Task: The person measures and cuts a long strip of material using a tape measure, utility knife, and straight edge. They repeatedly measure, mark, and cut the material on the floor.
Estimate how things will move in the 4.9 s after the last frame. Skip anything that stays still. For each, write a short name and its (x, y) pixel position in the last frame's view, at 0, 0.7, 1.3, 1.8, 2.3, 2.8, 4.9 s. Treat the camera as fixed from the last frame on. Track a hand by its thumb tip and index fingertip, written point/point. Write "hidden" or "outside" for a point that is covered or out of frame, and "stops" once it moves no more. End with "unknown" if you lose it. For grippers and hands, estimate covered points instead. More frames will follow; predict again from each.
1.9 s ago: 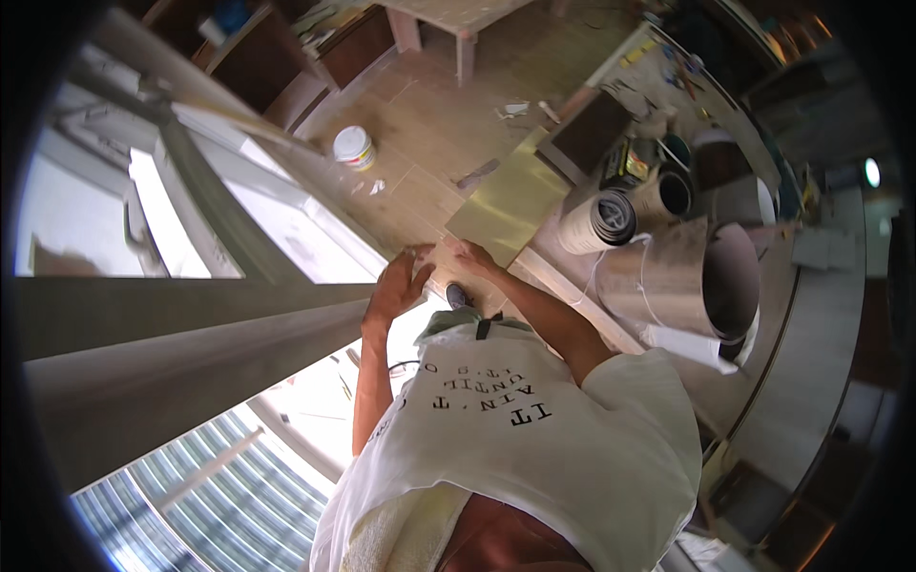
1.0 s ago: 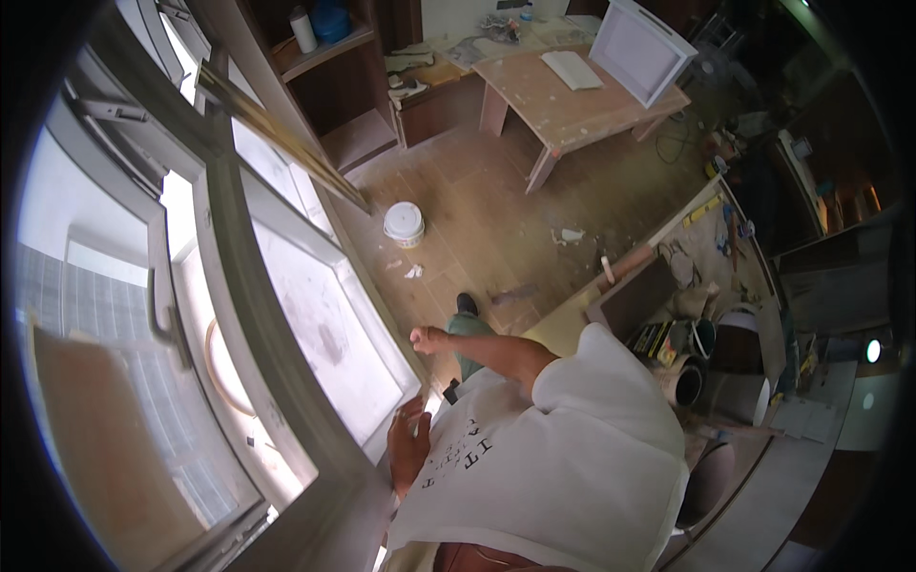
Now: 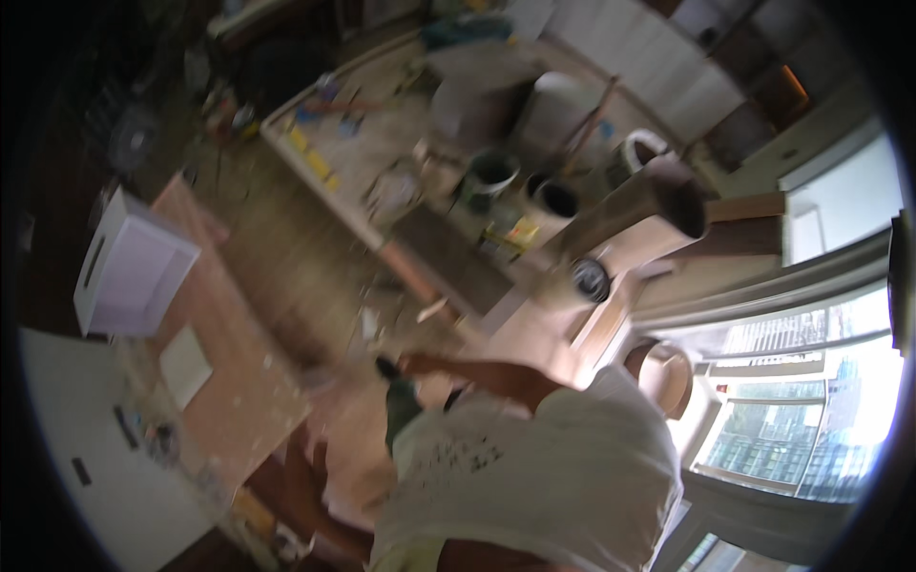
yellow pencil: hidden hidden hidden hidden hidden (439, 157) (588, 497)
beige cloth tool bag: (437, 169) (437, 169) (437, 172) (434, 166) (430, 192) (432, 167) (432, 167)
left hand: (323, 439)/(305, 420) (242, 382)/(233, 370) (239, 353)/(238, 358) (235, 304)/(230, 321) (230, 301)/(226, 325) (242, 303)/(240, 313) unknown
right hand: (409, 369)/(405, 362) (434, 247)/(438, 240) (432, 198)/(430, 198) (426, 184)/(428, 188) (412, 196)/(419, 192) (443, 153)/(443, 157) (589, 492)/(591, 488)

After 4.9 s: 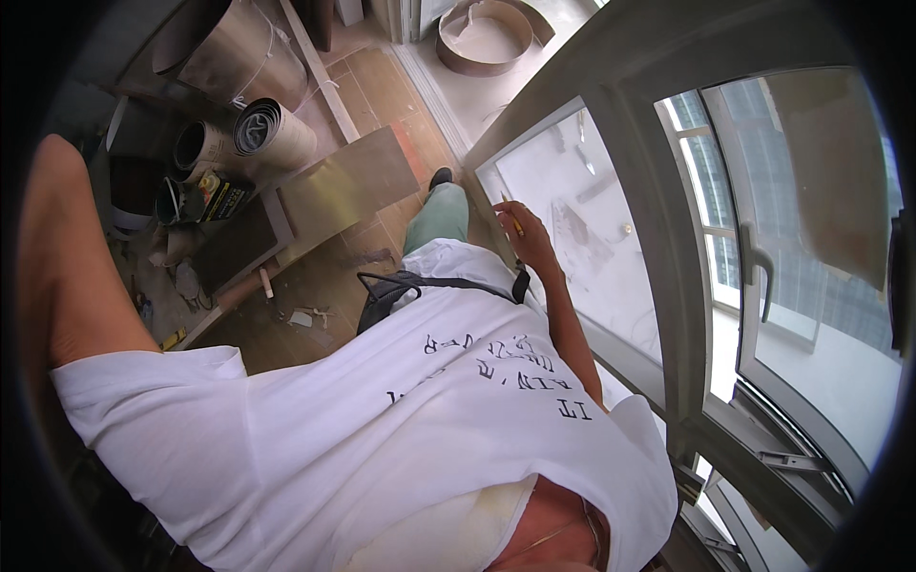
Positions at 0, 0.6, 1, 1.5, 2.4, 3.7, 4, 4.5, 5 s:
yellow pencil: (512, 220) (484, 26) (543, 12) (581, 25) (638, 49) hidden (645, 123) (622, 130) (602, 142)
right hand: (506, 217)/(503, 209) (474, 66)/(471, 63) (532, 39)/(531, 45) (549, 61)/(549, 66) (619, 64)/(617, 68) (572, 84)/(568, 85) (605, 118)/(599, 113) (583, 120)/(581, 117) (578, 133)/(576, 134)

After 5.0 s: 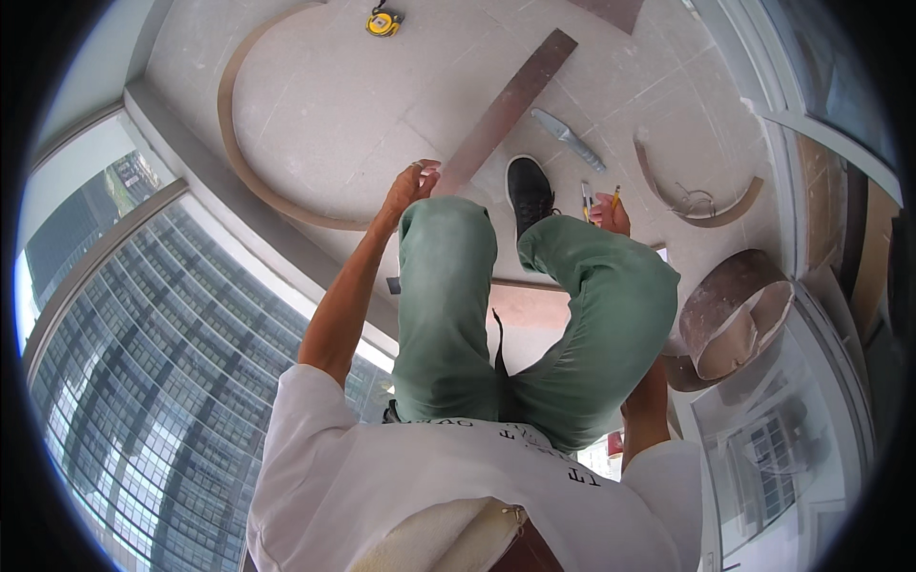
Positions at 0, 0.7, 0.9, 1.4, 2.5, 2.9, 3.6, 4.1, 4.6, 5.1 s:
yellow pencil: (615, 199) (623, 188) (631, 217) (621, 234) stops
straight dark brown laminate strip: (501, 117) (511, 93) (514, 90) (544, 89) (575, 100) (570, 100) (566, 96) (563, 97) (543, 98) (537, 119)
short curved laminate strip: (690, 217) (690, 217) (690, 217) (690, 217) (760, 288) (747, 266) (737, 243) (744, 258) (711, 249) (714, 246)
left hand: (437, 174)/(437, 164) (472, 117)/(476, 110) (470, 107)/(478, 100) (503, 97)/(512, 92) (541, 101)/(550, 97) (540, 99)/(548, 95) (530, 95)/(540, 92) (529, 96)/(536, 90) (525, 94)/(525, 91) (510, 118)/(506, 113)
right hand: (604, 202)/(597, 198) (619, 183)/(622, 180) (623, 212)/(628, 211) (636, 210)/(655, 209) (751, 297)/(743, 283) (724, 266)/(719, 255) (703, 249)/(705, 242) (698, 252)/(699, 250) (692, 253)/(694, 252) (627, 223)/(640, 219)

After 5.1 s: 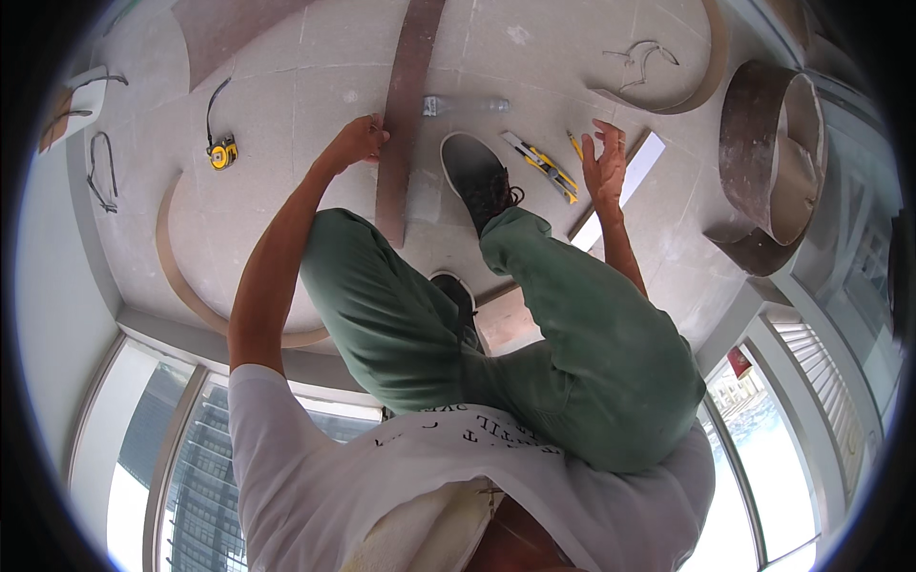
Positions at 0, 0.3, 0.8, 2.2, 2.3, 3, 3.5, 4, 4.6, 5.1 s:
straight dark brown laminate strip: (402, 114) (403, 113) (399, 116) (399, 116) (399, 116) (416, 72) (421, 63) stops
yellow and black tape measure: (222, 153) (222, 153) (222, 153) (492, 23) (506, 22) (485, 78) (478, 81) (519, 50) (522, 53) (525, 62)
left hand: (385, 133)/(382, 131) (386, 140)/(380, 139) (364, 137)/(367, 122) (403, 30)/(384, 11) (409, 48)/(383, 26) (411, 71)/(405, 52) (465, 36)/(466, 37) outside stops
right hand: (584, 138)/(595, 123) (580, 160)/(596, 144) (508, 145)/(514, 121) (453, 49)/outside (470, 40)/outside (479, 71)/(480, 22) (469, 56)/(467, 5) (495, 31)/(502, 6) (505, 31)/(509, 5) (505, 38)/(515, 6)

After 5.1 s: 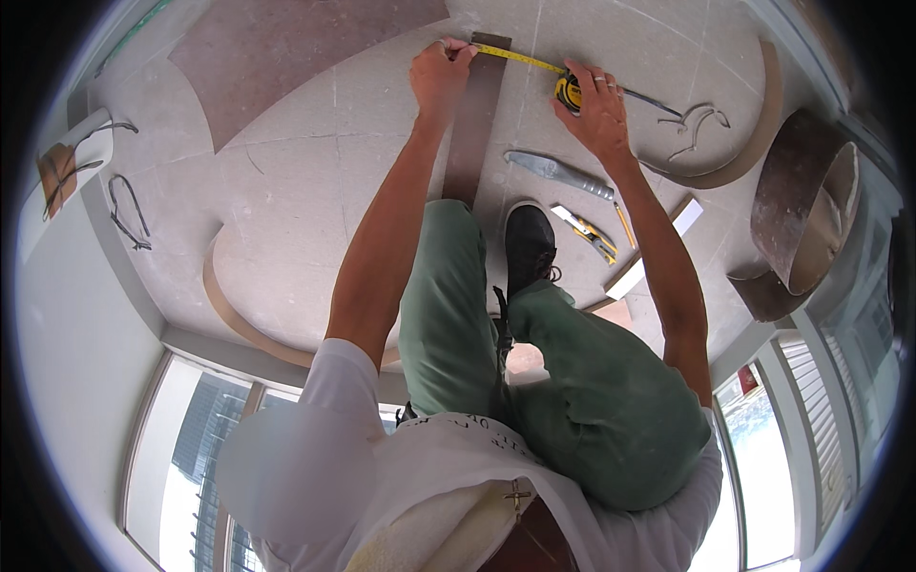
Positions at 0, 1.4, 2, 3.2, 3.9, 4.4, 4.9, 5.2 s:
yellow pencil: (624, 225) (624, 225) (629, 212) (569, 69) (534, 68) stops
yellow and black tape measure: (570, 93) (580, 86) (577, 86) (588, 87) stops
right hand: (559, 99)/(570, 63) (875, 344)/(891, 293) (629, 227)/(636, 224) (543, 60)/(545, 58) (522, 67)/(525, 62) stops

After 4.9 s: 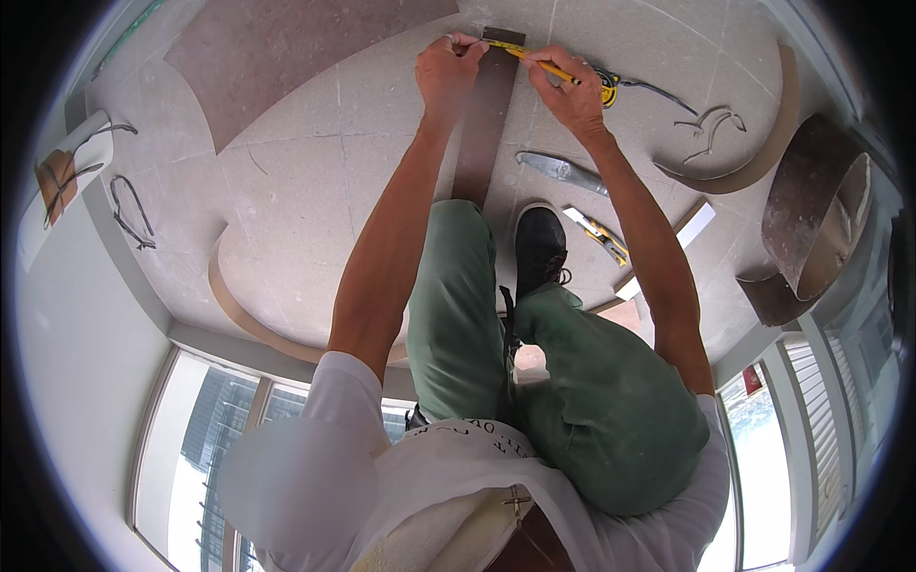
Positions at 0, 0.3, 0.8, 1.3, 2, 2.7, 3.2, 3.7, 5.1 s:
yellow pencil: (544, 64) (543, 64) (542, 66) (540, 68) (538, 66) (597, 55) (618, 72) (619, 144) (534, 178)
straight dark brown laminate strip: (482, 130) (482, 130) (482, 130) (482, 130) (482, 130) (482, 130) (478, 136) (480, 123) (480, 213)
yellow and black tape measure: (604, 89) (604, 88) (603, 89) (601, 89) (601, 88) (580, 84) (596, 84) (596, 154) (520, 195)
left hand: (484, 44)/(475, 47) (483, 44)/(475, 46) (483, 44)/(474, 46) (481, 44)/(475, 48) (482, 46)/(475, 48) (481, 45)/(474, 47) (462, 142)/(445, 128) (468, 117)/(456, 106) (460, 181)/(456, 164)
right hand: (530, 66)/(533, 61) (529, 66)/(534, 60) (530, 66)/(531, 60) (528, 70)/(528, 63) (526, 70)/(526, 63) (566, 66)/(575, 46) (581, 82)/(600, 62) (580, 151)/(602, 136) (502, 211)/(521, 180)

